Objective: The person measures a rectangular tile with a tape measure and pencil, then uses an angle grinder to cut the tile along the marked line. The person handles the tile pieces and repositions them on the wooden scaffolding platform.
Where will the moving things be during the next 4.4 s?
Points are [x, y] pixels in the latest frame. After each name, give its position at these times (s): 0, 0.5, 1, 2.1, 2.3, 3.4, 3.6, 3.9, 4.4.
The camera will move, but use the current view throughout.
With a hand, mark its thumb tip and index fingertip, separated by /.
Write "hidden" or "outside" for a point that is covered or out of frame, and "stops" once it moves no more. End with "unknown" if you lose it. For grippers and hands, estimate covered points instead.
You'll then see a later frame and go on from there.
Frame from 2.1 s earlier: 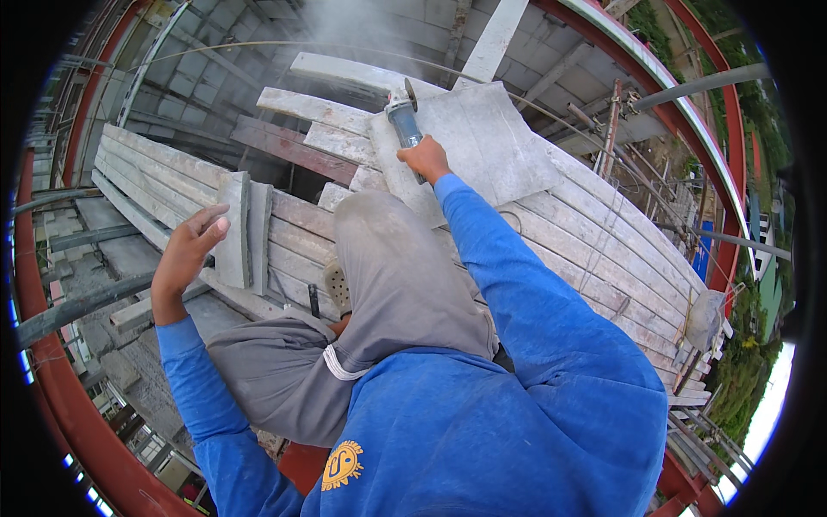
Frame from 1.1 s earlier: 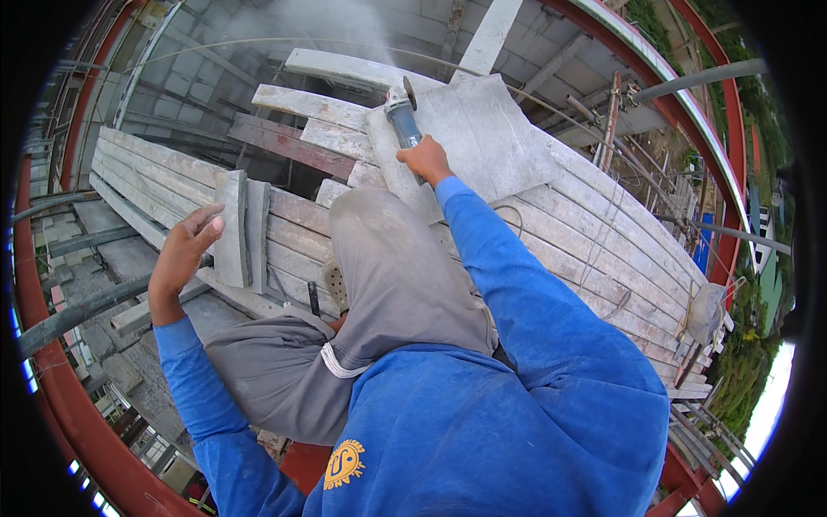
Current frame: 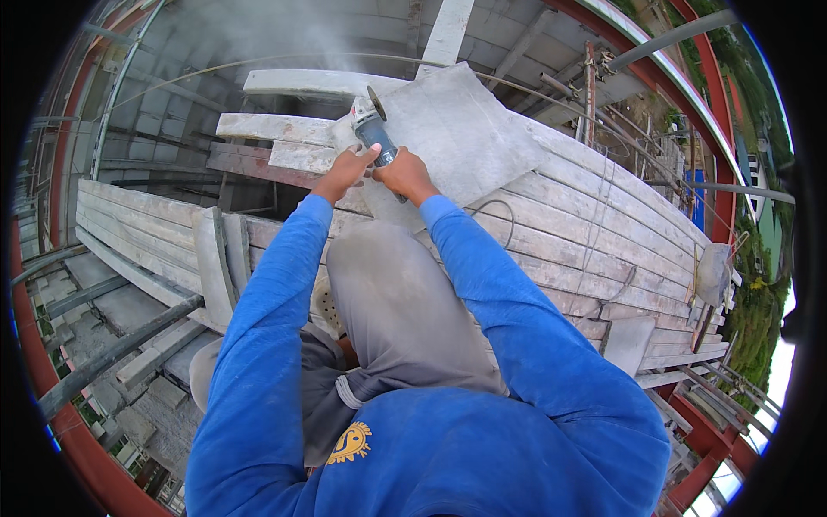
blue-gray angle grinder: [371, 131] [369, 131] [369, 133] [374, 141] [376, 141] [379, 150] [381, 153] [383, 156] [386, 163]
left hand: [379, 146]/[365, 151] [381, 139]/[377, 144] [380, 142]/[378, 149] [387, 152]/[382, 156] [388, 152]/[384, 157] [391, 159]/[387, 164] [395, 163]/[391, 168] [396, 167]/[390, 170] [400, 173]/[394, 174]
right hand: [374, 173]/[397, 163] [364, 176]/[395, 163] [365, 178]/[394, 166] [372, 187]/[401, 176] [373, 188]/[402, 175] [378, 195]/[406, 183] [383, 197]/[407, 186] [386, 200]/[409, 188] [390, 205]/[412, 193]

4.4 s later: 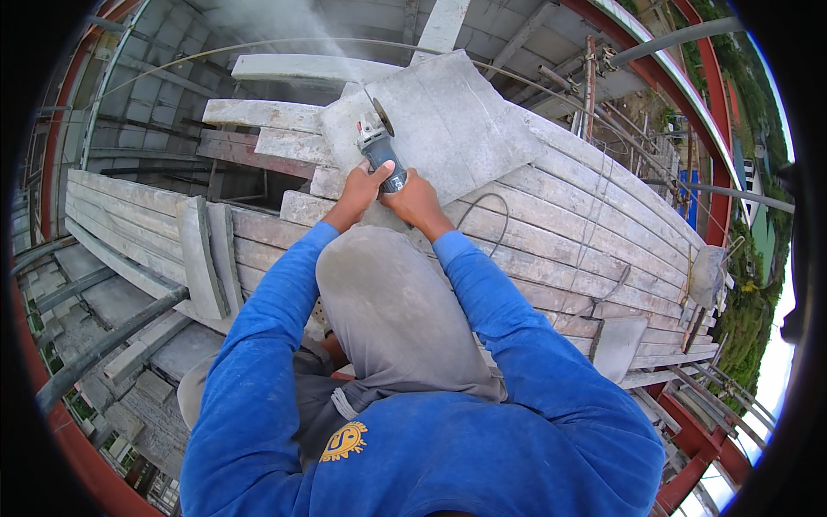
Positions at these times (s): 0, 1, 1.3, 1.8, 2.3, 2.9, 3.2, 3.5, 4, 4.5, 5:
blue-gray angle grinder: [379, 151] [380, 155] [383, 162] [387, 165] [385, 165] [391, 169] [390, 175] [390, 175] [492, 150] [605, 202] [580, 142]
left hand: [392, 162]/[386, 163] [395, 167]/[389, 164] [397, 172]/[390, 170] [400, 177]/[386, 173] [400, 178]/[387, 175] [406, 181]/[393, 178] [404, 186]/[392, 182] [405, 187]/[392, 182] [355, 180]/[330, 175] [348, 168]/[349, 176] [334, 175]/[341, 186]
right hand: [381, 195]/[405, 184] [385, 200]/[407, 187] [388, 205]/[409, 191] [391, 207]/[412, 193] [391, 209]/[412, 196] [394, 210]/[416, 201] [395, 216]/[415, 205] [395, 218]/[416, 204] [485, 200]/[505, 185] [583, 237]/[600, 231] [567, 183]/[588, 168]

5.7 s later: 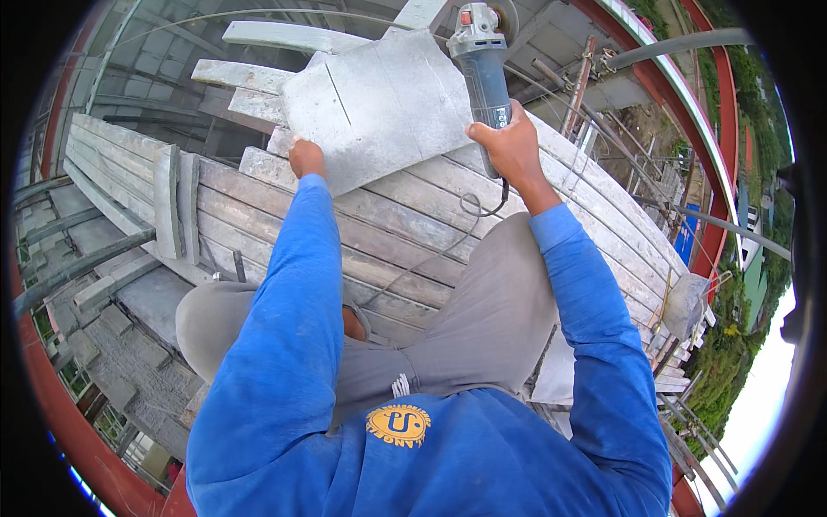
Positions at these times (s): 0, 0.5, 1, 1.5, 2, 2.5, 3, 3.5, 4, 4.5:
blue-gray angle grinder: [485, 78] [409, 67] [426, 108] [408, 124] [435, 121] [426, 127] [410, 137] [397, 121] [392, 80] [394, 163]
large gray rectangular tile: [377, 110] [352, 136] [397, 125] stops
left hand: [302, 143]/[307, 146] [288, 178]/[277, 180] outside outside outside outside outside outside outside [227, 235]/[236, 220]
right hand: [471, 125]/[490, 113] [409, 117]/[426, 99] [433, 147]/[446, 132] [419, 164]/[431, 149] [440, 162]/[452, 148] [432, 166]/[443, 152] [421, 176]/[432, 162] [408, 160]/[421, 143] [409, 124]/[426, 104] [404, 203]/[421, 183]

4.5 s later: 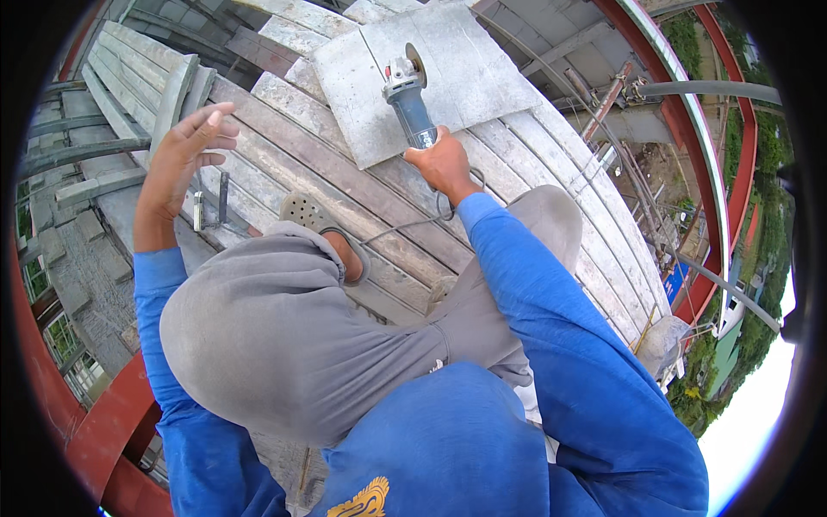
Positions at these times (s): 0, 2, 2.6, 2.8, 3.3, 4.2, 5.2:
blue-gray angle grinder: [410, 109] [381, 112] [382, 108] [387, 110] [382, 112] [387, 121] [390, 124]
left hand: [221, 113]/[234, 110] [387, 115]/[378, 124] [387, 114]/[381, 121] [391, 115]/[385, 124] [390, 117]/[383, 125] [393, 126]/[385, 132] [398, 131]/[391, 136]
right hand: [409, 149]/[431, 137] [379, 158]/[404, 146] [381, 155]/[406, 144] [383, 158]/[409, 147] [382, 159]/[408, 147] [389, 168]/[412, 156] [392, 173]/[413, 161]

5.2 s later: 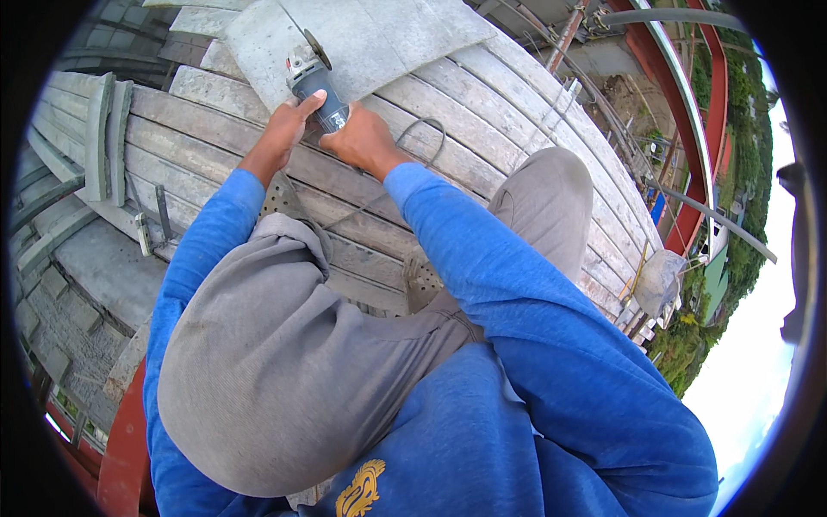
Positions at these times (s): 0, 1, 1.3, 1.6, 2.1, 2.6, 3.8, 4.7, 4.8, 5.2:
blue-gray angle grinder: [314, 87] [321, 98] [323, 98] [324, 101] [325, 106] [330, 109] [336, 120] [339, 124] stops
left hand: [323, 91]/[320, 101] [332, 101]/[328, 112] [331, 102]/[325, 113] [332, 106]/[326, 116] [335, 111]/[327, 121] [339, 115]/[326, 128] [347, 125]/[341, 139] [350, 131]/[345, 142] stops
right hand: [326, 141]/[350, 122] [331, 153]/[357, 131] [333, 154]/[358, 132] [335, 157]/[361, 135] [337, 161]/[362, 139] [339, 163]/[364, 141] [348, 175]/[371, 152] [353, 180]/[375, 156] stops

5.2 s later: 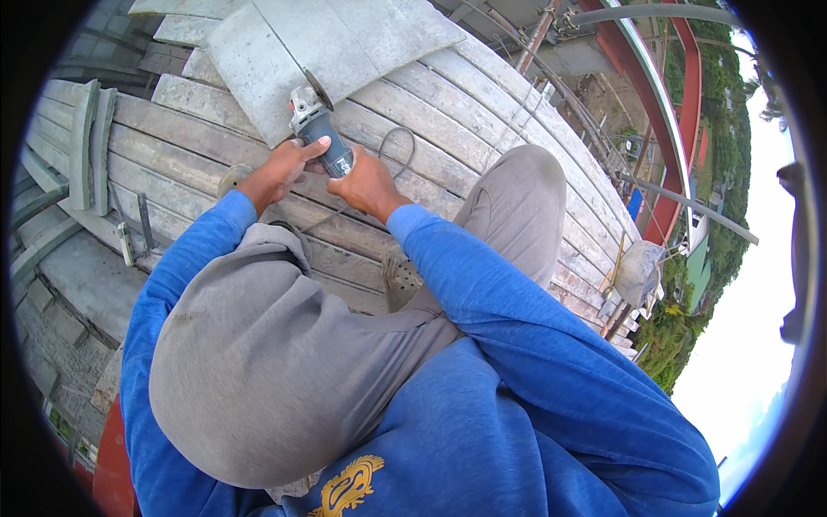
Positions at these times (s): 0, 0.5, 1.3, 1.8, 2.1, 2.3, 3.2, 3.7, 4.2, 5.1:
blue-gray angle grinder: [318, 131] [321, 133] [298, 98] outside [565, 84] [548, 141] [536, 179] [545, 162] [557, 146] [557, 146]
large gray rectangular tile: [329, 43] [329, 43] [329, 43] [329, 43] [329, 43] [329, 43] [329, 43] [317, 46] [318, 52] [329, 68]
left hand: [330, 137]/[325, 148] [332, 140]/[328, 152] [305, 106]/[306, 115] [243, 90]/[238, 92] [206, 106]/[196, 106] [176, 71]/[163, 70] [256, 119]/[242, 134] [255, 107]/[250, 121] [250, 72]/[243, 85] [248, 103]/[250, 120]
right hand: [332, 185]/[354, 162] [335, 188]/[355, 163] [313, 156]/[334, 132] [443, 17]/[469, 7] [543, 108]/[555, 114] [526, 161]/[540, 171] [504, 193]/[532, 198] [524, 146]/[532, 154] [403, 45]/[411, 61] [408, 44]/[413, 54]

